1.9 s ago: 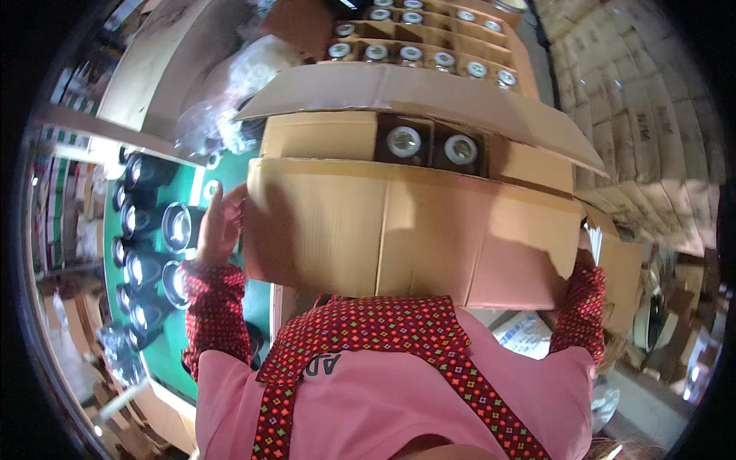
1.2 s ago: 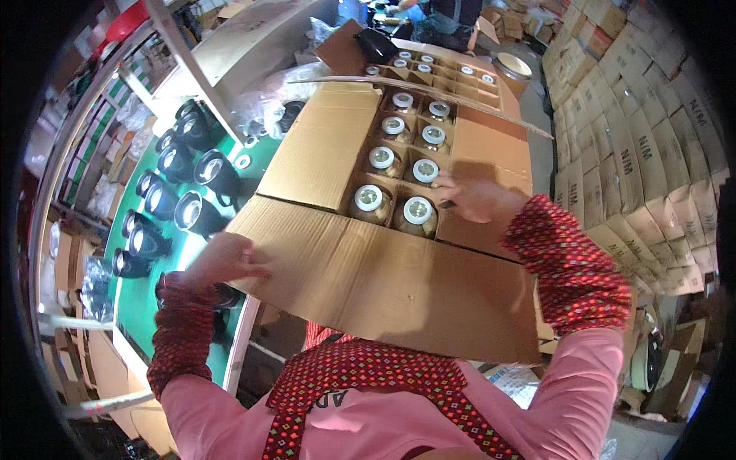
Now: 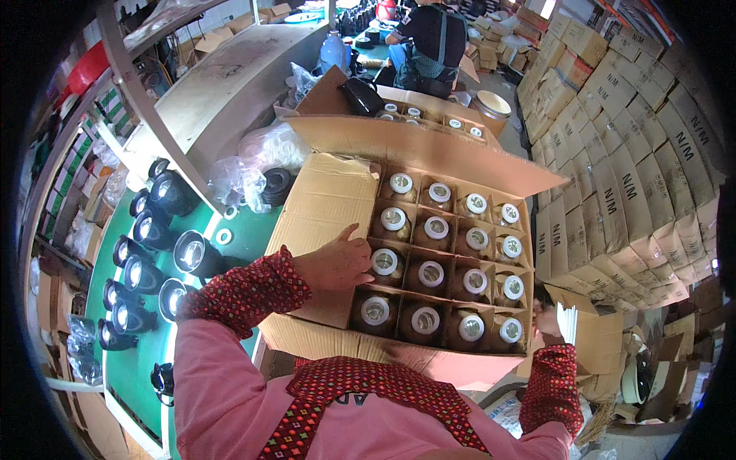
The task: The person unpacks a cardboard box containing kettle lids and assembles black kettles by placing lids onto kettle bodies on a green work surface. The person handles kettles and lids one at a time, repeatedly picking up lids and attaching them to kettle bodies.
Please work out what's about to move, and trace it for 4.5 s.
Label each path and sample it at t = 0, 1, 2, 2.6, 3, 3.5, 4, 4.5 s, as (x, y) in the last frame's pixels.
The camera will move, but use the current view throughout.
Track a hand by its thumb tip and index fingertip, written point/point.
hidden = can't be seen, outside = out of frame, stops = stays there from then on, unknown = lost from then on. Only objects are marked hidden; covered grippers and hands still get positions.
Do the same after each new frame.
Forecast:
cardboard box with dividers: (408, 247) (391, 255) (392, 250) (384, 257) (361, 252) (363, 251) (349, 249) (349, 249)
silver glass liner with white ring: hidden (294, 238) (294, 238) (294, 238) (294, 238) (294, 238) (290, 237) (253, 252)
left hand: (369, 282)/(361, 270) (242, 293)/(251, 262) (261, 273)/(264, 262) (262, 283)/(263, 262) (270, 295)/(276, 273) (264, 301)/(273, 278) (290, 250)/(286, 241) (222, 275)/(206, 269)
right hand: (533, 305)/(529, 311) (502, 191)/(510, 196) (508, 200)/(510, 197) (464, 143)/(467, 153) (251, 219)/(255, 219) (252, 195)/(257, 191) (314, 235)/(314, 225) (302, 226)/(277, 236)

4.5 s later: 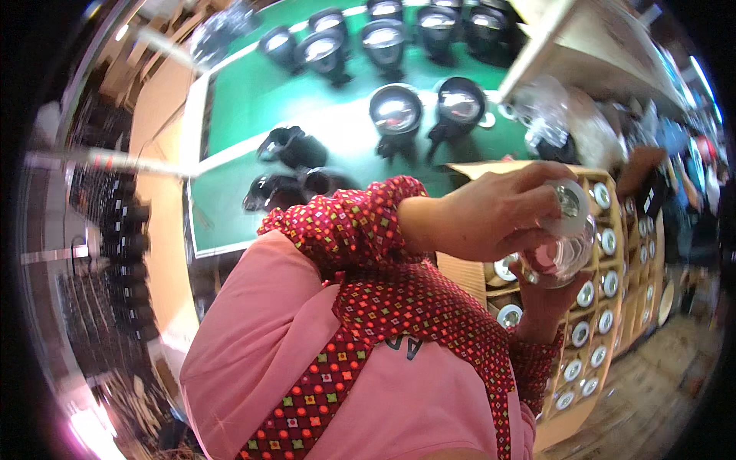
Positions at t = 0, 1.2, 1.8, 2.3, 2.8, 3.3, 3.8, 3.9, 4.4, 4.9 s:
silver glass liner with white ring: (558, 236) (426, 206) (338, 145) (296, 98) (277, 78) (270, 70) stops
silver glass liner with white ring: hidden hidden hidden hidden hidden hidden (523, 209) (519, 209) (521, 191) (336, 156)
black kettle body: (294, 148) (281, 142) (358, 159) (282, 104) (283, 80) (275, 71) stops
black kettle body: (274, 193) (274, 193) (274, 193) (277, 190) (281, 187) (297, 197) (287, 181) (282, 183) (316, 171) (316, 171)
left hand: (545, 242)/(548, 218) (262, 189)/(250, 149) (301, 190)/(273, 101) (241, 122)/(265, 104) (293, 192)/(289, 163) (284, 201)/(294, 180) (268, 172)/(273, 145) (265, 162)/(265, 134) (423, 218)/(444, 148) (346, 226)/(308, 117)
right hand: (589, 268)/(560, 227) (442, 191)/(401, 179) (430, 157)/(385, 154) (300, 128)/(341, 78) (290, 96)/(288, 92) (280, 99)/(278, 86) (511, 210)/(523, 198) (516, 225)/(527, 196) (528, 204)/(541, 176) (404, 169)/(399, 125)

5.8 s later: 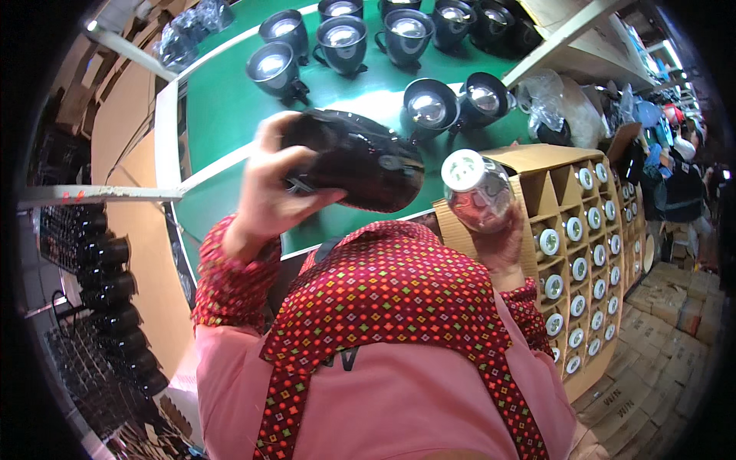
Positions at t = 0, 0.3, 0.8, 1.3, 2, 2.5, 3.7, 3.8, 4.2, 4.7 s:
silver glass liner with white ring: (477, 192) (476, 207) (419, 170) (307, 136) (195, 116) (227, 60) (234, 48) stops
silver glass liner with white ring: (549, 242) (549, 242) (549, 242) hidden hidden hidden (551, 228) (558, 221) (458, 206) (448, 195)
black kettle body: (354, 161) (386, 177) (438, 180) (415, 154) (209, 115) (231, 65) (239, 53) stops
left hand: (335, 195)/(318, 163) (379, 250)/(344, 192) (423, 236)/(386, 119) (349, 194)/(320, 103) (214, 149)/(218, 126) (224, 72)/(226, 72) (341, 87)/(345, 74) (386, 118)/(391, 93) (482, 251)/(538, 176) (410, 239)/(406, 143)
right hand: (517, 201)/(487, 179) (488, 193)/(452, 180) (497, 187)/(461, 172) (512, 159)/(482, 139) (244, 140)/(232, 133) (294, 120)/(292, 103) (560, 234)/(574, 219) (575, 230)/(593, 215) (513, 249)/(544, 189) (435, 201)/(428, 180)

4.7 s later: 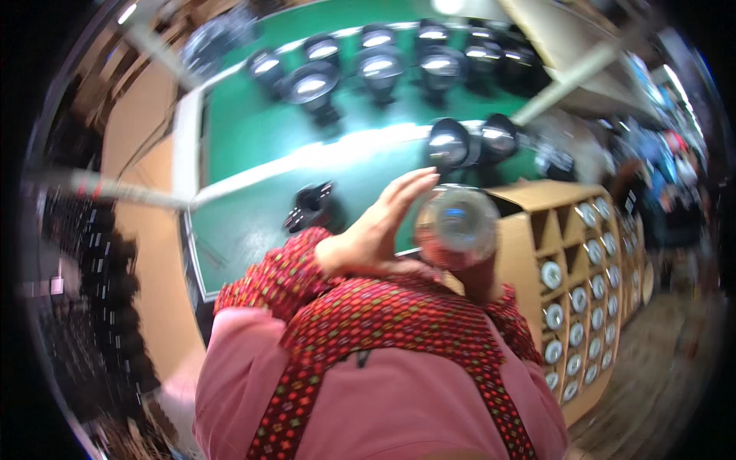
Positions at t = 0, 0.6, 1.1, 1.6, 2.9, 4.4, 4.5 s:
silver glass liner with white ring: (457, 227) (436, 210) (443, 228) (368, 187) (237, 110) hidden hidden
black kettle body: (315, 209) (313, 196) (383, 202) (412, 196) (259, 107) hidden hidden
long metal hook rod: (185, 240) (185, 240) (185, 240) (185, 240) (185, 240) (91, 204) (92, 204)
left hand: (428, 268)/(432, 177) (301, 201)/(283, 193) (384, 256)/(360, 198) (400, 239)/(368, 137) (286, 339)/(293, 336) (213, 333)/(191, 339) (213, 333)/(191, 339)
right hand: (452, 232)/(444, 213) (481, 213)/(444, 206) (453, 206)/(421, 197) (469, 184)/(432, 176) (266, 116)/(258, 105) (158, 188)/(161, 185) (158, 187)/(160, 184)

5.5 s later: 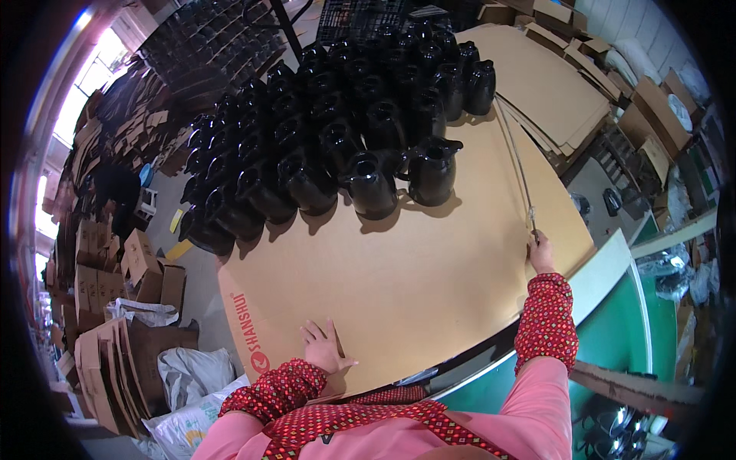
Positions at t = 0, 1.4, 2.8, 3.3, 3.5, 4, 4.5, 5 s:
long metal hook rod: (513, 155) (489, 386) (488, 112) (477, 130) (476, 112) (487, 145) (512, 206) (527, 316)
bunch of black kettle bodies: (362, 170) (362, 170) (364, 271) (366, 269) (367, 267) (369, 267) (340, 286) (338, 300)
cluster of black kettle bodies: (431, 67) (431, 67) (431, 67) (431, 67) (407, 93) (409, 100) (428, 122) (451, 252)
left hand: (354, 364)/(325, 319) (376, 251)/(359, 192) (371, 283)/(365, 239) (371, 280)/(365, 239) (369, 279)/(364, 239) (368, 280)/(365, 239) (325, 287)/(328, 251) (323, 296)/(335, 254)
right hand: (530, 238)/(531, 231) outside (515, 195)/(516, 178) (503, 206)/(504, 187) (502, 197)/(502, 178) (513, 251)/(518, 234) (517, 345)/(527, 321) (497, 441)/(513, 421)

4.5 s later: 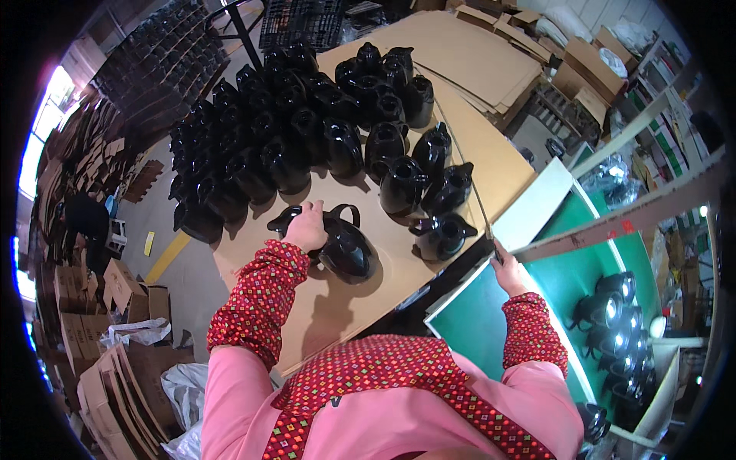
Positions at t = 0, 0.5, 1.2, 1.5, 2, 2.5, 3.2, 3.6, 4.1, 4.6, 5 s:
long metal hook rod: (458, 149) (491, 227) (480, 177) (467, 158) stops
bunch of black kettle bodies: (329, 239) (330, 254) (342, 264) (350, 253) (346, 248) (309, 238) (515, 361) (541, 367) (554, 381) hidden hidden
bunch of black kettle bodies: (431, 205) (431, 205) (431, 205) (434, 225) (430, 234) (393, 270) (535, 419) (554, 414) (565, 410) hidden hidden
cluster of black kettle bodies: (385, 90) (423, 135) (421, 144) (421, 144) (421, 144) (421, 144) (421, 144) (421, 144) (421, 144) (421, 144) (414, 151)
left hand: (320, 235)/(317, 205) (318, 244)/(323, 207) (329, 259)/(334, 205) (335, 255)/(346, 197) (344, 237)/(349, 199) (284, 234)/(301, 199) (514, 364)/(539, 365) (529, 382)/(565, 359) (534, 360)/(550, 332) (384, 173)/(372, 141) (386, 172)/(375, 123)
right hand: (491, 262)/(494, 241) (504, 350)/(510, 329) (485, 267)/(489, 250) (465, 232)/(464, 194) (442, 229)/(402, 210) (384, 267)/(374, 239) (535, 423)/(557, 404) (545, 425)/(577, 414) (575, 409)/(586, 400) (514, 259)/(527, 223) (442, 177)/(439, 129)

